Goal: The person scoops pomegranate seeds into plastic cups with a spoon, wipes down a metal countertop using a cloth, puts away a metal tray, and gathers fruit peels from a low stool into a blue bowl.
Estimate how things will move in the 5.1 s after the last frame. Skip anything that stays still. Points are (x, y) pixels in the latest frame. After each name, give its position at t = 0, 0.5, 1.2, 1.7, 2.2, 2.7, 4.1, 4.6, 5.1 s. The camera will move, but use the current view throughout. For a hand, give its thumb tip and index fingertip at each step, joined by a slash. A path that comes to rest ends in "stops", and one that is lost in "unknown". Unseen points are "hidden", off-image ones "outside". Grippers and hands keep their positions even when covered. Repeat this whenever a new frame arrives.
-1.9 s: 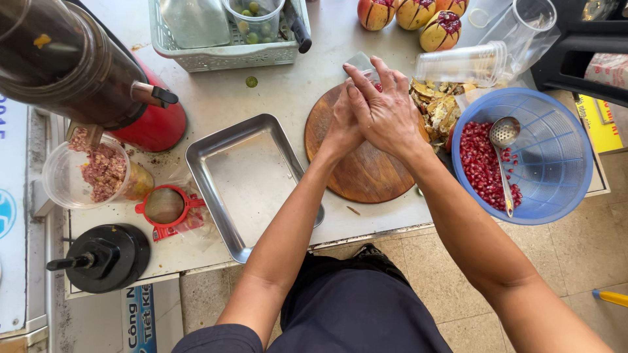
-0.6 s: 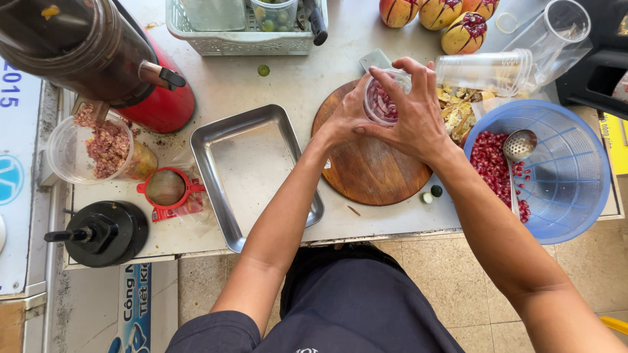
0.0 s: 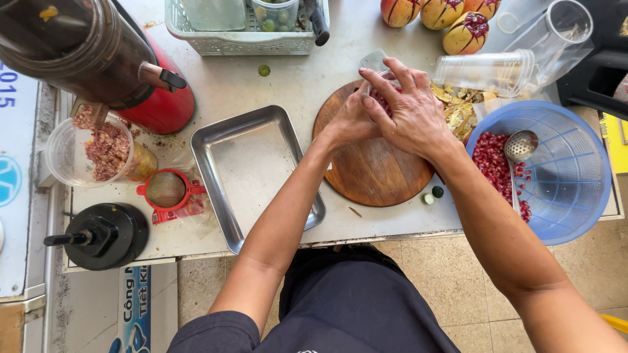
lidded plastic cup of pomegranate seeds: (382, 98) (396, 92) outside outside outside stops
clear plastic cup: (493, 72) (493, 72) (493, 72) (493, 72) (496, 77) (424, 102) (471, 139) (481, 149) (514, 157)
clear plastic cup: (473, 72) (473, 72) (473, 72) (473, 72) (487, 70) (445, 103) (480, 163) (496, 176) (474, 155)
perforated metal spoon: (516, 162) (516, 162) (516, 162) (516, 162) (516, 162) (516, 162) (618, 199) (592, 229) outside
clear plastic lid: hidden hidden (412, 105) (409, 106) (400, 121) (393, 127) stops
left hand: (400, 124)/(392, 73) (398, 119)/(391, 68) (401, 77)/(394, 47) (398, 98)/(388, 85) (397, 101)/(390, 93) (520, 130)/(546, 59) (532, 119)/(507, 135) (552, 138)/(524, 134) (555, 193)/(546, 141)
right hand: (365, 105)/(362, 73) (384, 129)/(393, 55) outside outside (541, 69)/(563, 69) (519, 106)/(508, 103) (614, 227)/(616, 216) (627, 241)/(608, 231) outside

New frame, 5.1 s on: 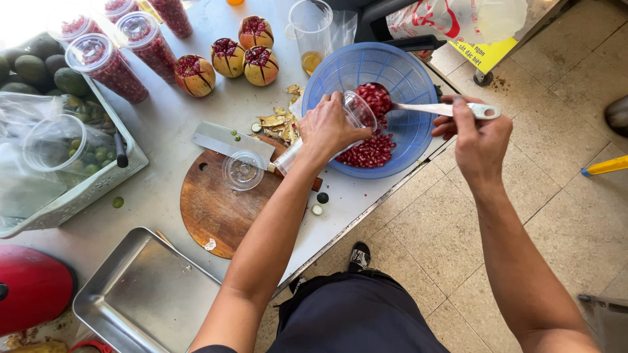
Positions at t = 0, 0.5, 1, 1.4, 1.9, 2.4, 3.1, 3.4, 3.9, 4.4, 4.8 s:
clear plastic cup: (345, 122) (313, 145) (321, 151) (338, 135) (340, 104) (312, 149) (334, 122) (344, 99) (308, 145) (316, 136) (341, 110)
clear plastic cup: (292, 157) (302, 170) (309, 177) (314, 164) (318, 154) (303, 175) (307, 159) (322, 154) (303, 171) (307, 166) (316, 152)
perforated metal spoon: (412, 107) (411, 122) (409, 140) (419, 115) (399, 92) (386, 126) (408, 102) (389, 109) (383, 106) (399, 124) (418, 84)
left hand: (371, 136)/(340, 103) (337, 134)/(308, 111) (346, 133)/(319, 118) (358, 147)/(329, 114) (368, 114)/(328, 79) (333, 135)/(314, 112) (358, 137)/(327, 99) (369, 109)/(325, 70) (329, 132)/(307, 109) (337, 133)/(314, 102) (364, 129)/(331, 85)
right hand: (458, 102)/(444, 101) (424, 130)/(425, 123) (433, 126)/(420, 130) (464, 99)/(448, 103) (434, 135)/(430, 123) (404, 136)/(400, 131) (463, 89)/(445, 91) (419, 151)/(417, 142) (398, 126)/(396, 114) (435, 108)/(423, 111) (482, 75)/(463, 76)

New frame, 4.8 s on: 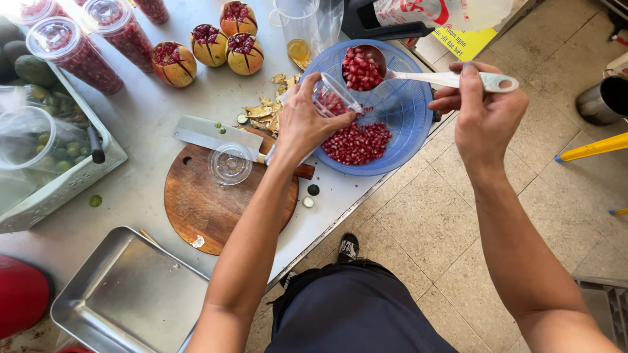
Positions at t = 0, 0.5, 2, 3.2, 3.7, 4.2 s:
clear plastic cup: (329, 103) (312, 101) (356, 74) (255, 125) (142, 175) (171, 171)
clear plastic cup: (304, 145) (302, 149) (346, 95) (259, 148) (153, 196) (179, 190)
perforated metal spoon: (407, 76) (406, 101) (405, 75) (342, 114) (339, 123) (339, 123)
left hand: (352, 122)/(318, 77) (333, 109)/(295, 69) (376, 96)/(334, 47) (279, 146)/(226, 102) (174, 178)/(105, 169) (203, 178)/(139, 162)
right hand: (469, 68)/(450, 69) (416, 117)/(416, 106) (437, 129)/(436, 115) (345, 133)/(345, 119) (231, 183)/(222, 142) (291, 107)/(283, 104)

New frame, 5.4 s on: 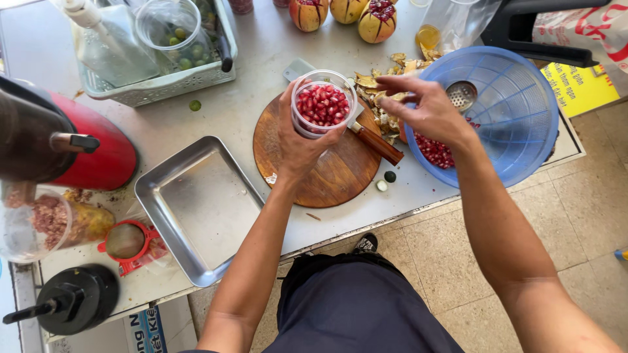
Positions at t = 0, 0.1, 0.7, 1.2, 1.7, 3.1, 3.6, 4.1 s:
clear plastic cup: (323, 104) (323, 106) (267, 104) (277, 107) (295, 94) (329, 116) stops
clear plastic cup: (319, 126) (318, 127) (273, 126) (285, 127) (295, 114) (262, 85) stops
clear plastic lid: (328, 123) (328, 123) (328, 123) (322, 116) (338, 107) (369, 110) (380, 95) (404, 93)
clear plastic lid: hidden hidden hidden hidden hidden (364, 109) (374, 92) (397, 91)
left hand: (343, 130)/(301, 80) (345, 131)/(301, 82) (296, 117)/(243, 83) (305, 121)/(250, 87) (323, 113)/(269, 73) (353, 134)/(306, 96) (402, 133)/(388, 100) (382, 101)/(392, 87)
right hand: (383, 106)/(380, 81) (351, 140)/(348, 75) (338, 101)/(342, 93) (320, 133)/(323, 126) (342, 113)/(345, 109) (384, 111)/(381, 108) (394, 102)/(389, 98) (403, 104)/(392, 100)

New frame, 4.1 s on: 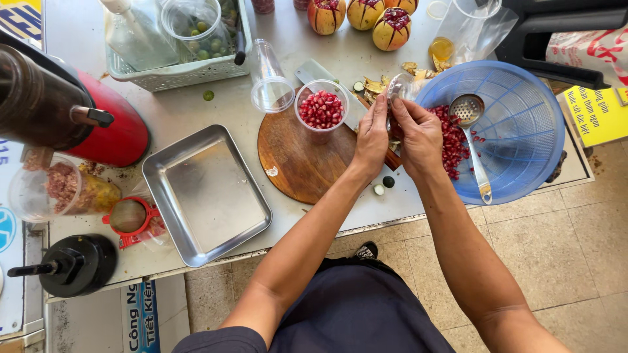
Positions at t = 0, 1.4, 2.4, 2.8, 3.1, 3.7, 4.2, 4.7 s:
clear plastic cup: (321, 109) (321, 109) (321, 109) (319, 107) (318, 106) (316, 105) (337, 50) outside
clear plastic lid: (400, 93) (414, 75) (410, 63) (352, 74) (320, 100) (324, 100) (342, 52) outside
clear plastic lid: (401, 95) (410, 78) (366, 77) stops
left hand: (380, 100)/(393, 88) (390, 83)/(409, 75) (411, 72)/(395, 56) (351, 79)/(339, 63) (292, 125)/(283, 84) (327, 114)/(311, 86) (353, 75)/(324, 34) (356, 43)/(351, 28)
right hand: (399, 103)/(390, 100) (406, 86)/(406, 85) (458, 66)/(446, 61) (341, 109)/(347, 47) (308, 138)/(301, 84) (295, 113)/(293, 83) (317, 81)/(331, 12) outside

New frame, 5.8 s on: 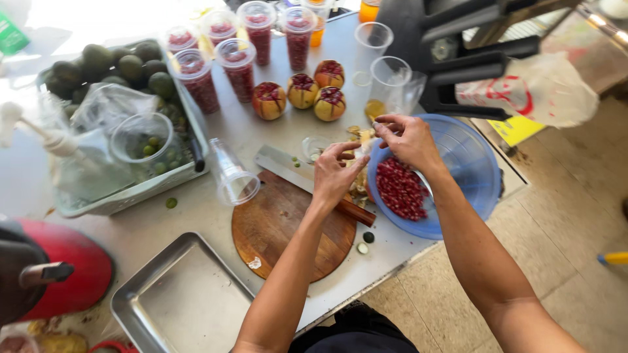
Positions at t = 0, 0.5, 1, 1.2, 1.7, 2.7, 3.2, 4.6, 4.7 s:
clear plastic cup: (234, 174) (234, 174) (234, 174) (236, 174) (322, 162) (388, 150) (382, 152) (312, 184) (312, 184)
perforated metal spoon: (424, 182) (424, 182) (424, 182) (424, 182) (424, 182) (424, 182) (452, 184) (340, 151) (340, 151)
left hand: (365, 157)/(356, 147) (436, 174)/(434, 158) (295, 179)/(285, 166) (248, 194)/(231, 182) (340, 188)/(319, 158) (427, 174)/(391, 128) (417, 173)/(380, 132) (345, 201)/(303, 173) (345, 201)/(304, 172)
right hand: (377, 127)/(377, 121) (515, 43)/(516, 42) (451, 37)/(451, 35) (403, 100)/(401, 96) (333, 190)/(329, 181) unknown

